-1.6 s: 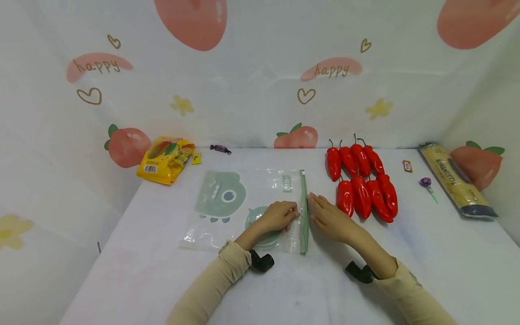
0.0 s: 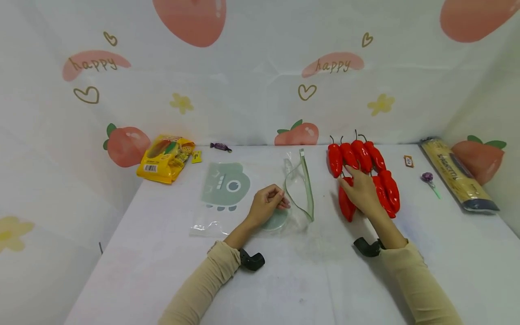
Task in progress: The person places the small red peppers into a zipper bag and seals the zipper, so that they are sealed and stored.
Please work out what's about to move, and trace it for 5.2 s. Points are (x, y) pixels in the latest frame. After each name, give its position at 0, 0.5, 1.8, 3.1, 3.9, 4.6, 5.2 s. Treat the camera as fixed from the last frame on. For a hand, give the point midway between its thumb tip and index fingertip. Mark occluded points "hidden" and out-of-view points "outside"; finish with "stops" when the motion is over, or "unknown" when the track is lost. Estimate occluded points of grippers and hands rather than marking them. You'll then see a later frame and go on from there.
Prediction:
small red pepper: (345, 200) (344, 201) (302, 191) (294, 194) stops
small red pepper: (364, 194) (364, 194) (364, 194) (359, 195) (346, 197) (308, 174) (288, 182)
right hand: (340, 174) (339, 177) (315, 182) (356, 172) (346, 172) (325, 160) (306, 174)

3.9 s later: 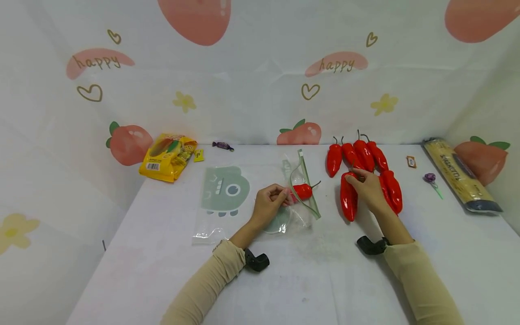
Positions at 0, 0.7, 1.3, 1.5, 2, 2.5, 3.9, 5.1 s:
small red pepper: (349, 197) (311, 173) (290, 182) (289, 183) (279, 182) stops
small red pepper: (385, 194) (385, 194) (385, 194) (385, 194) (385, 194) (381, 198) (346, 182) (290, 210)
right hand: (348, 172) (328, 160) (308, 174) (306, 176) (343, 169) (376, 172) (355, 159) (362, 170)

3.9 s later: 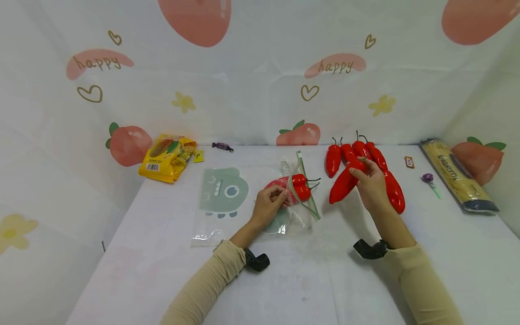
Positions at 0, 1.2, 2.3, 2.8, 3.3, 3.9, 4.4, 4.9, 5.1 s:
small red pepper: (345, 182) (288, 210) stops
small red pepper: (395, 193) (395, 193) (350, 176) (328, 167) (294, 170) (276, 171) stops
small red pepper: (332, 160) (332, 160) (332, 160) (332, 160) (332, 160) (332, 160) (328, 161) (323, 166) (328, 167)
right hand: (354, 159) (361, 170) unknown

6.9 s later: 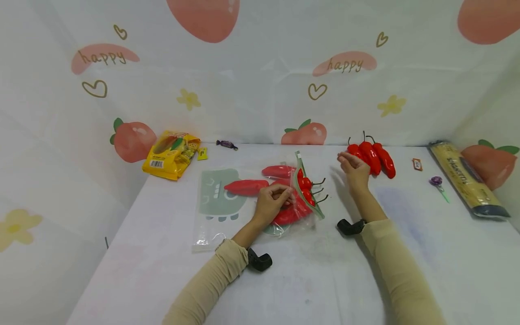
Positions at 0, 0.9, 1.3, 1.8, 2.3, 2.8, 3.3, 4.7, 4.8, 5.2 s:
small red pepper: (356, 154) (350, 157) (345, 163) (338, 169) (330, 175) (315, 186) (297, 198) stops
small red pepper: (371, 157) (371, 157) (371, 157) (371, 157) (371, 157) (371, 157) (371, 157) (359, 159) stops
right hand: (339, 155) (354, 151) (349, 153) (347, 156) (342, 162) (330, 171) (316, 178) (364, 152) stops

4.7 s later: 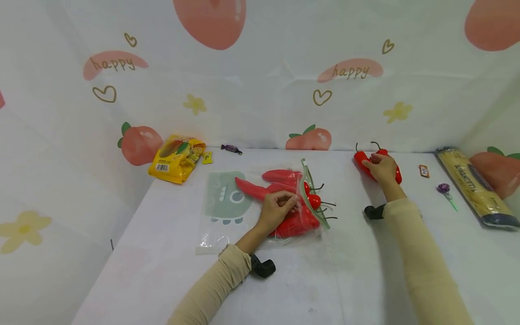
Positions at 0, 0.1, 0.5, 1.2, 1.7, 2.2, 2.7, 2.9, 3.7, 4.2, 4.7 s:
small red pepper: (364, 164) (363, 164) (365, 162) (338, 169) (324, 177) (292, 178) (287, 179) stops
small red pepper: (393, 169) (393, 169) (393, 169) (393, 169) (393, 169) (393, 169) (393, 169) (393, 169) (382, 164) (369, 156) (343, 171)
right hand: (369, 157) (367, 158) (368, 156) (347, 160) (337, 167) (310, 174) (320, 168) (352, 151) (382, 157) (371, 149) (347, 150)

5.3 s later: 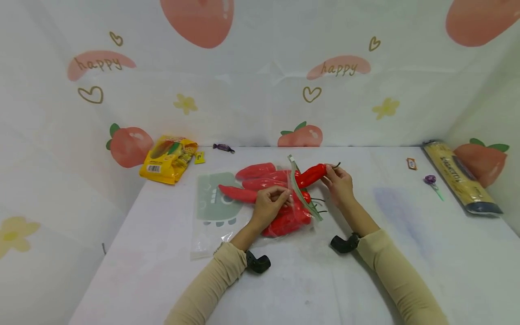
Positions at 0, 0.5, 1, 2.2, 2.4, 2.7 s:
clear zipper bag with green print: (252, 208) (252, 207) (251, 208) (276, 196) (291, 183) hidden
small red pepper: (288, 227) (288, 227) (288, 227) (311, 214) (339, 188) hidden
small red pepper: (310, 177) (287, 187) hidden hidden hidden hidden
left hand: (289, 193) (289, 194) (288, 193) (277, 143) (273, 122) unknown
right hand: (322, 166) (297, 179) (311, 179) (302, 157) (308, 136) unknown

